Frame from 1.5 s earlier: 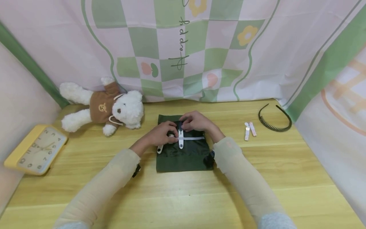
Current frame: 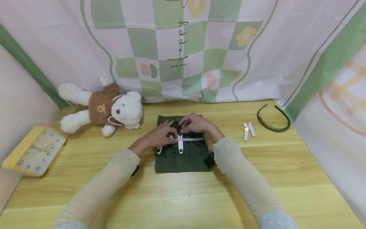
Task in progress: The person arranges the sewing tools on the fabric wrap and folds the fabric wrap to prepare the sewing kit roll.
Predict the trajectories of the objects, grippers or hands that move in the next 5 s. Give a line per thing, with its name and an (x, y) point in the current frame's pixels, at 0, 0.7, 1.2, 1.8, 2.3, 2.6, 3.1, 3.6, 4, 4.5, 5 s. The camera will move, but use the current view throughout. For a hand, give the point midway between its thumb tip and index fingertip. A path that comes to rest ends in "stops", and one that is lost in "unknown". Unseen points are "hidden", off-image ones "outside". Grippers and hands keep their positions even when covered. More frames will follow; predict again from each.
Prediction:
left hand: (185, 140) (185, 140) (185, 140) (187, 136) (191, 136) (192, 136) (196, 136) (196, 134) unknown
right hand: (187, 128) (187, 130) (187, 131) (197, 123) (212, 122) (220, 121) (234, 122) (248, 122) (253, 126) (252, 129) (252, 131)

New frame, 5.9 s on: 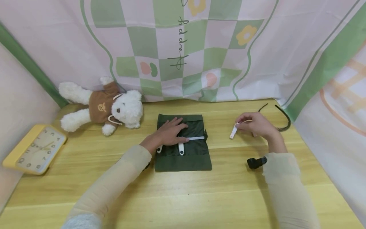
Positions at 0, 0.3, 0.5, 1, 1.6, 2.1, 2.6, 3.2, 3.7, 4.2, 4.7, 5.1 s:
slim white stick tool: (234, 131) (230, 130) (227, 129) (218, 129) (210, 125) (204, 121) (198, 123) (196, 126) (193, 128) (189, 130) (188, 133) (188, 137)
right hand: (243, 125) (239, 123) (236, 123) (227, 123) (219, 118) (213, 113) (208, 115) (205, 118) (201, 121) (197, 123) (196, 126) (195, 129)

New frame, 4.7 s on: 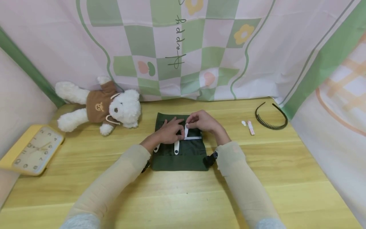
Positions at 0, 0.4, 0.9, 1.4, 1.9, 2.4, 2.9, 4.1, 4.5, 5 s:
slim white stick tool: (186, 132) (186, 136) (186, 139) stops
left hand: (191, 138) (191, 138) (191, 137) (192, 137) (195, 135) (199, 137) (199, 136) unknown
right hand: (194, 125) (193, 128) (193, 131) (193, 130) (196, 124) (211, 121) (230, 119) (252, 119) (249, 122) (249, 124)

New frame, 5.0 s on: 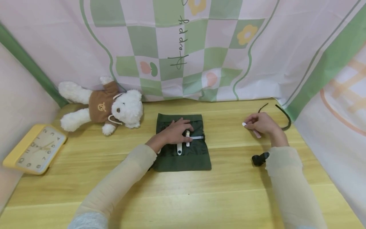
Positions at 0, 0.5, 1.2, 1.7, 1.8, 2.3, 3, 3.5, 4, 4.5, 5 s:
small white needle threader: (244, 124) (243, 120) (241, 112) (229, 112) (227, 111) (217, 111) (202, 120) (196, 127) (195, 128) stops
right hand: (252, 125) (251, 122) (249, 113) (236, 112) (233, 112) (224, 111) (211, 120) (205, 126) (203, 127) stops

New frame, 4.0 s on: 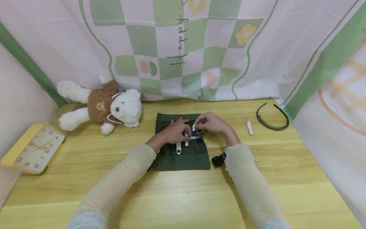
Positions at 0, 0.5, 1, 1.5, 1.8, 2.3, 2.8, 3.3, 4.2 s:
right hand: (202, 126) (201, 126) (200, 127) (200, 128) (201, 127) (201, 128) (200, 130) (200, 130) (215, 121)

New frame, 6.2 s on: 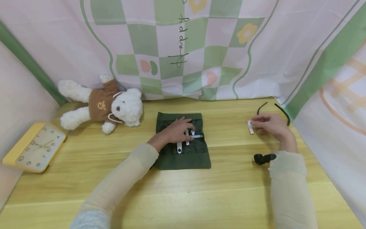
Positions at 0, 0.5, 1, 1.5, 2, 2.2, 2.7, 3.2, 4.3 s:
pink stick tool: (250, 127) (249, 126) (247, 126) (246, 126) (239, 125) (234, 123) (222, 122) (212, 122) (203, 122)
right hand: (258, 121) (253, 122) (252, 122) (251, 121) (245, 118) (240, 117) (228, 116) (219, 116) (210, 116)

